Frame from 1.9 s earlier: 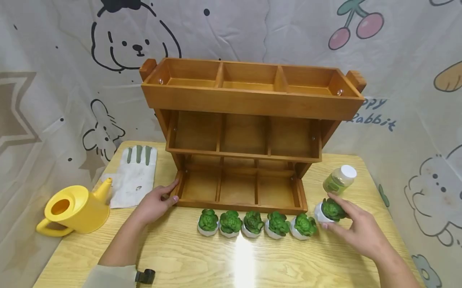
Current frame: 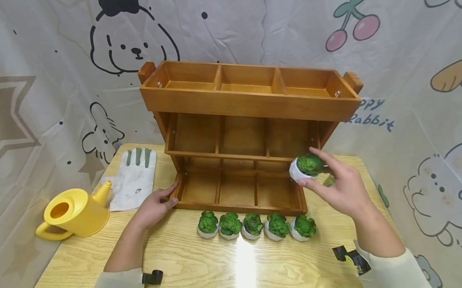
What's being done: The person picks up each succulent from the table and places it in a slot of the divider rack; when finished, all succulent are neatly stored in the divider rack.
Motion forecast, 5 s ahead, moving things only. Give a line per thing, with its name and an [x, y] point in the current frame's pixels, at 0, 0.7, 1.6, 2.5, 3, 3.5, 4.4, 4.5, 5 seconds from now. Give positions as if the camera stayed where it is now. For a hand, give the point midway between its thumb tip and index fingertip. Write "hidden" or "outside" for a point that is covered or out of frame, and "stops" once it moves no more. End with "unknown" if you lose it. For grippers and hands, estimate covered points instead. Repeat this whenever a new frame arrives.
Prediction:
green succulent in white pot: [306, 167] [296, 152] [285, 142] stops
right hand: [304, 165] [294, 150] [280, 141] [279, 143] [286, 147] [293, 151] [301, 166] [302, 168] [303, 179]

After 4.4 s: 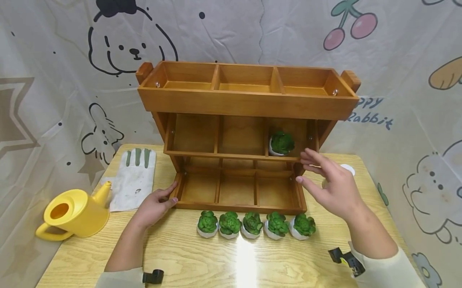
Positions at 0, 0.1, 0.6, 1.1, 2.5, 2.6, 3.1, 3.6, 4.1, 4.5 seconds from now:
green succulent in white pot: [302, 226] [302, 226] [302, 226] [302, 226] [302, 226] [302, 226] [302, 225] [303, 222] [300, 214] [293, 204]
right hand: [300, 165] [300, 167] [302, 178] [298, 191] [295, 223] [295, 223] [296, 222] [298, 218] [296, 210] [290, 201]

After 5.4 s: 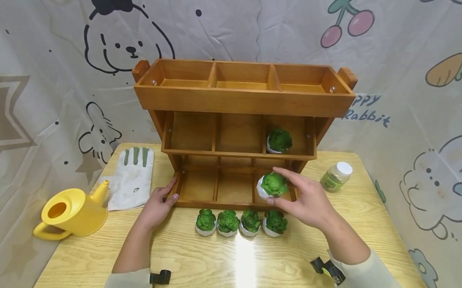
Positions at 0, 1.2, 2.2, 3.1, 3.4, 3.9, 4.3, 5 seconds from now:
green succulent in white pot: [272, 186] [243, 160] [227, 140] stops
right hand: [271, 184] [241, 159] [227, 138] [228, 140] [232, 141] [241, 148] [251, 156] [269, 169]

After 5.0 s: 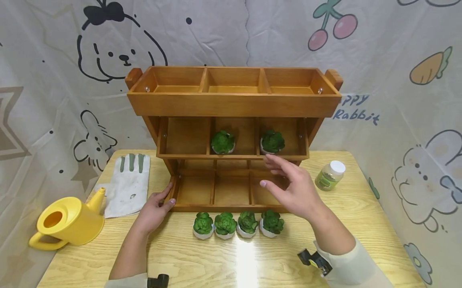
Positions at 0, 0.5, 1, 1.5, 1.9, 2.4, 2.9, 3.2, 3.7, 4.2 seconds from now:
green succulent in white pot: [271, 224] [271, 224] [271, 224] [271, 224] [271, 223] [271, 223] [272, 223] [271, 223] [271, 217] [263, 213]
right hand: [262, 169] [267, 183] [268, 197] [269, 210] [268, 216] [267, 220] [268, 220] [268, 219] [267, 214] [260, 210]

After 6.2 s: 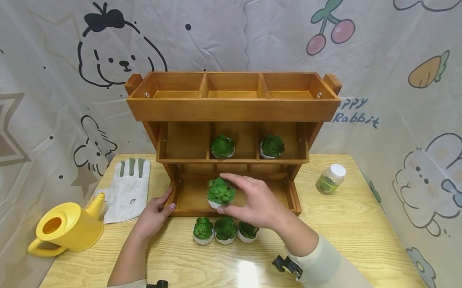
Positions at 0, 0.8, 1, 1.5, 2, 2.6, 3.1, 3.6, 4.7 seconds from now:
green succulent in white pot: [221, 193] [199, 183] [192, 181] [182, 168] [173, 158] [168, 150] [164, 146] [170, 146] [174, 147]
right hand: [220, 192] [199, 182] [193, 180] [183, 167] [173, 156] [168, 148] [166, 144] [171, 142] [180, 147]

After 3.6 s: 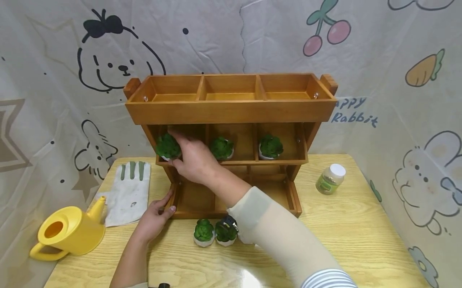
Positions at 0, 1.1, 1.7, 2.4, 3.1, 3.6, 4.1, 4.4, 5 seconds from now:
right hand: [170, 145] [179, 149] [182, 152] [190, 157] [201, 164] [210, 173] [219, 182] [224, 188] [232, 197]

